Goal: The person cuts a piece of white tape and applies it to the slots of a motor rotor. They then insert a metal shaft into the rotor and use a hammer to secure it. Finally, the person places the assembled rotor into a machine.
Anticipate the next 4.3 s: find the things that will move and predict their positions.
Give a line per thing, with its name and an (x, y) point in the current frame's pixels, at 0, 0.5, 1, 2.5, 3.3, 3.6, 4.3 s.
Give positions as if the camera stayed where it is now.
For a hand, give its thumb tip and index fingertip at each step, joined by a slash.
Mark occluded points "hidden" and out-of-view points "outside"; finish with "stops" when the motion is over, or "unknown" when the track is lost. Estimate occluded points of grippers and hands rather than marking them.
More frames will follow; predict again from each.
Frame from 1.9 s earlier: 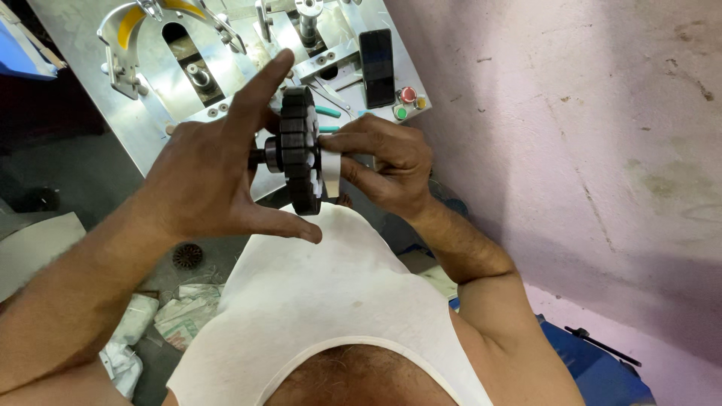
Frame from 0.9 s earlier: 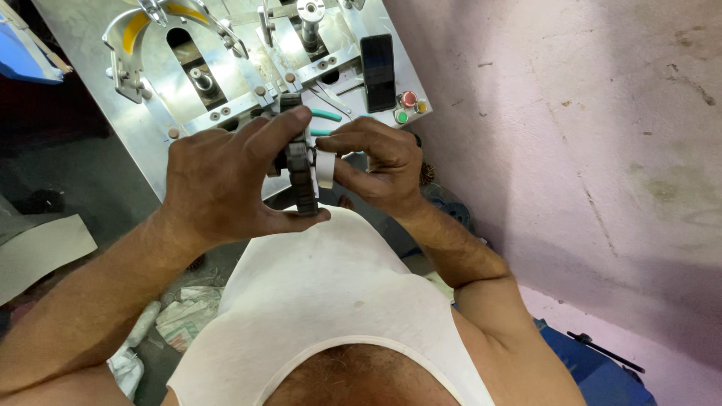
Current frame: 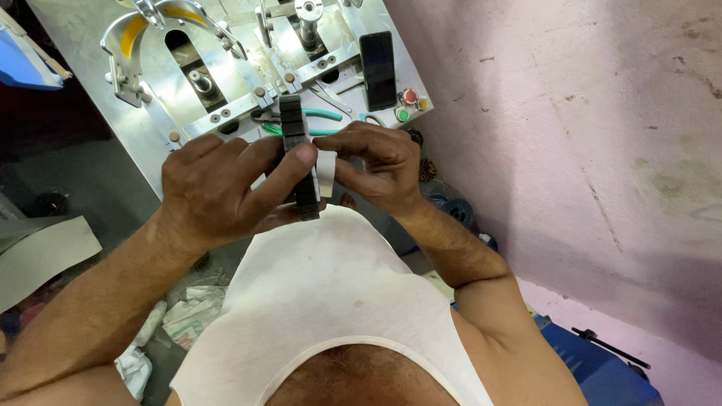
black slotted motor rotor with shaft: (300, 158) (292, 158) (296, 149) (303, 150) (311, 159) (310, 167) (314, 167)
white tape strip: (326, 169) (322, 169) (326, 164) (325, 153) (331, 164) (333, 136) (331, 171)
left hand: (317, 208)/(314, 146) (312, 225)/(282, 92) (306, 237)/(255, 68) (322, 199)/(312, 110) (327, 202)/(324, 140) (325, 207)/(328, 156) (327, 209)/(328, 159)
right hand: (332, 161)/(325, 141) (332, 168)/(324, 149) (335, 156)/(329, 136) (331, 143)/(327, 131) (339, 142)/(334, 136) (352, 115)/(350, 102) (327, 174)/(334, 151)

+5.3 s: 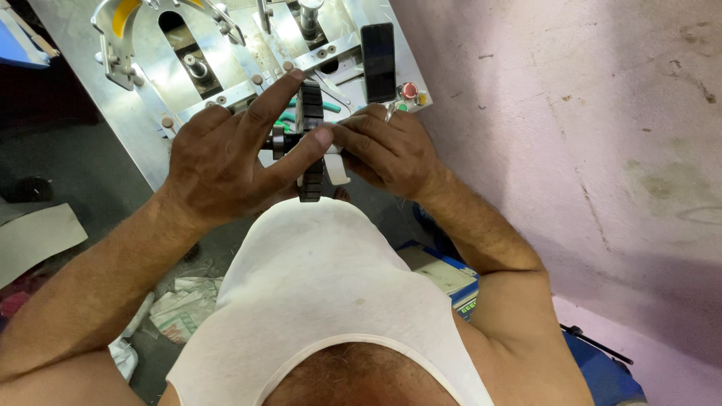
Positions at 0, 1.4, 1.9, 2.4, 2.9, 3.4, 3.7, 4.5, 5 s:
black slotted motor rotor with shaft: (310, 141) (320, 155) (308, 148) (314, 156) (310, 156) (317, 159) (306, 149) (290, 148) (269, 146)
white tape strip: (335, 166) hidden (327, 173) (333, 139) (331, 147) (329, 151) (328, 154) (311, 149) (280, 142)
left hand: (305, 150)/(331, 132) (297, 138)/(347, 165) (295, 143)/(331, 144) (296, 144)/(337, 156) (284, 144)/(332, 160) (300, 144)/(344, 164) (281, 128)/(326, 152) (270, 143)/(308, 153) (252, 136)/(292, 151)
right hand: (337, 146)/(328, 126) (341, 144)/(332, 157) (335, 167)/(333, 133) (335, 158)/(341, 157) (351, 142)/(355, 117) (337, 138)/(330, 176) (328, 191)/(340, 118) (317, 160)/(325, 126) (285, 136)/(287, 134)

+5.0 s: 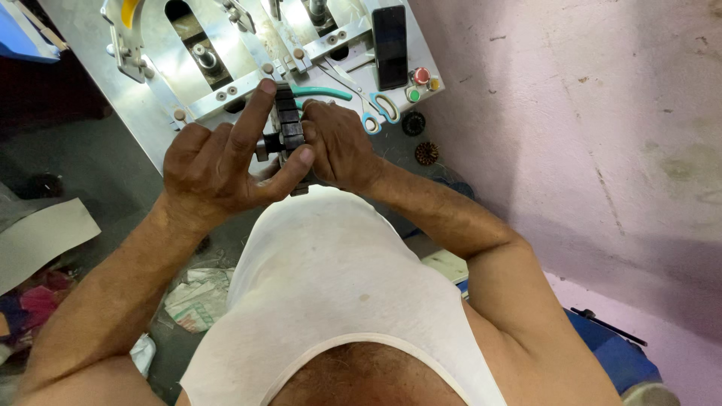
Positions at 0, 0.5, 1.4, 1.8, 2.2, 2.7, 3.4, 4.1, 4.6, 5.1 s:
black slotted motor rotor with shaft: (291, 138) (242, 129) (215, 134) (171, 121) (191, 96) (204, 128) (223, 95) (213, 96) (207, 133) (230, 88)
white tape strip: (301, 133) (273, 128) (224, 122) (196, 119) (207, 115) (218, 112) hidden hidden hidden hidden
left hand: (273, 128)/(316, 142) (227, 116)/(267, 144) (192, 128)/(227, 153) (184, 126)/(177, 108) (208, 109)/(191, 80) (247, 126)/(154, 113) (181, 125)/(175, 108) (144, 90)/(150, 59) (168, 94)/(194, 86) (210, 147)/(195, 124)
right hand: (303, 126)/(304, 124) (276, 96)/(273, 130) (222, 122)/(230, 130) (199, 128)/(201, 95) (213, 84)/(231, 90) (204, 64)/(231, 114) (259, 30)/(212, 95) (266, 89)/(255, 92) (235, 178)/(185, 81) (227, 134)/(235, 49)

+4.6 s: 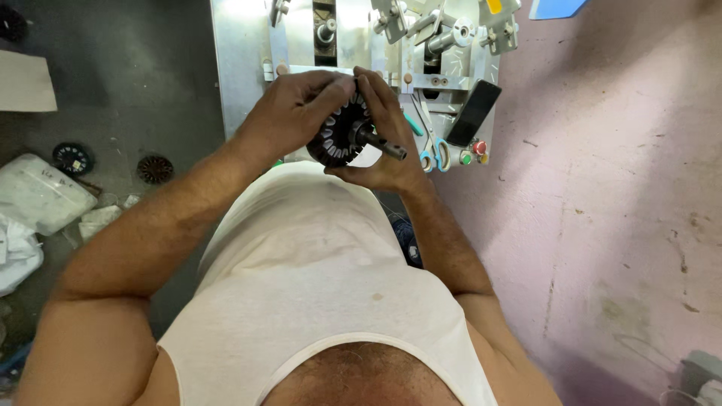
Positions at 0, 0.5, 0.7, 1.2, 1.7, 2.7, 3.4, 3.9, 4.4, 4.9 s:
black slotted motor rotor with shaft: (344, 127) (378, 98) (377, 101) (417, 99) (466, 98) (489, 119) (487, 133) (507, 162) (530, 150) (519, 152)
white tape strip: hidden hidden hidden (392, 105) (437, 112) (466, 125) hidden hidden hidden hidden
flanged metal sleeve: hidden (299, 109) (299, 110) (348, 100) (407, 112) (444, 131) (428, 140) (445, 168) (470, 154) (458, 161)
left hand: (348, 84)/(358, 82) (288, 117)/(288, 89) (301, 128)/(301, 100) (353, 127)/(341, 99) (408, 135)/(392, 96) (438, 143)/(422, 124) (439, 181)/(421, 152) (467, 204)/(465, 153) (474, 182)/(452, 141) (489, 201)/(470, 163)
right hand: (328, 171)/(361, 78) (361, 138)/(394, 64) (367, 146)/(395, 68) (417, 157)/(445, 48) (477, 173)/(501, 44) (484, 200)/(512, 79) (501, 210)/(516, 84) (538, 240)/(518, 96) (559, 225)/(553, 85) (581, 297)/(601, 45)

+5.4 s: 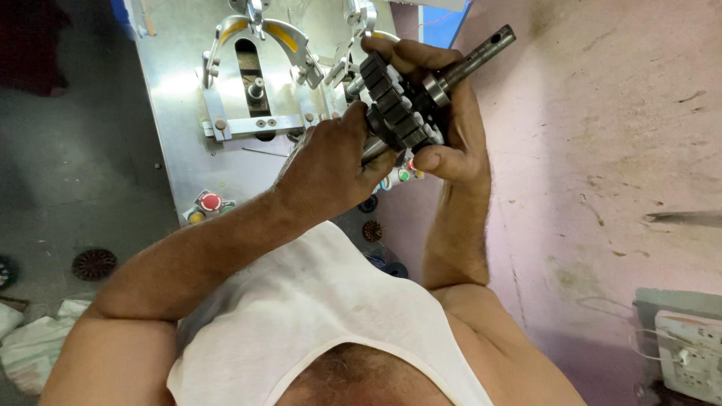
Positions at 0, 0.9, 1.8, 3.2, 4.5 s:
black slotted motor rotor with shaft: (400, 104) (383, 122) (373, 133) (378, 95) (402, 77)
flanged metal sleeve: (377, 138) (354, 153) (334, 160) (349, 131) (366, 103)
left hand: (395, 155)/(367, 127) (375, 170)/(366, 142) (369, 180)/(359, 160) (361, 141)/(351, 114) (389, 145)/(376, 97)
right hand: (425, 164)/(406, 45) (411, 196)/(381, 54) (427, 206)/(389, 76) (374, 140)/(408, 38) (422, 150)/(412, 27)

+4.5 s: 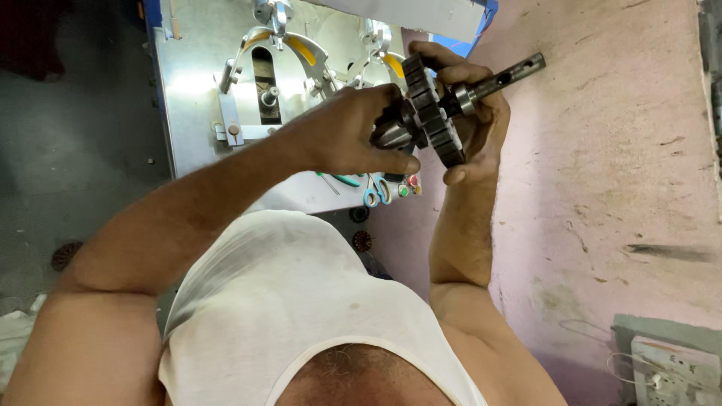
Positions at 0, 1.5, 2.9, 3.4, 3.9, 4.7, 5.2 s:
black slotted motor rotor with shaft: (434, 111) (415, 139) (393, 163) (410, 162) (459, 169) (238, 336) (63, 310)
flanged metal sleeve: (396, 130) (371, 155) (353, 177) (370, 175) hidden hidden (55, 335)
left hand: (416, 171)/(405, 125) (397, 183)/(388, 147) (381, 201)/(372, 170) (392, 184)/(382, 153) (436, 182)/(430, 158) (265, 279)/(230, 262) (77, 366)/(55, 375)
right hand: (449, 180)/(446, 66) (427, 225)/(432, 90) (412, 249)/(407, 117) (415, 231)/(413, 117) (422, 210)/(477, 138) (269, 364)/(208, 323) (86, 329)/(41, 300)

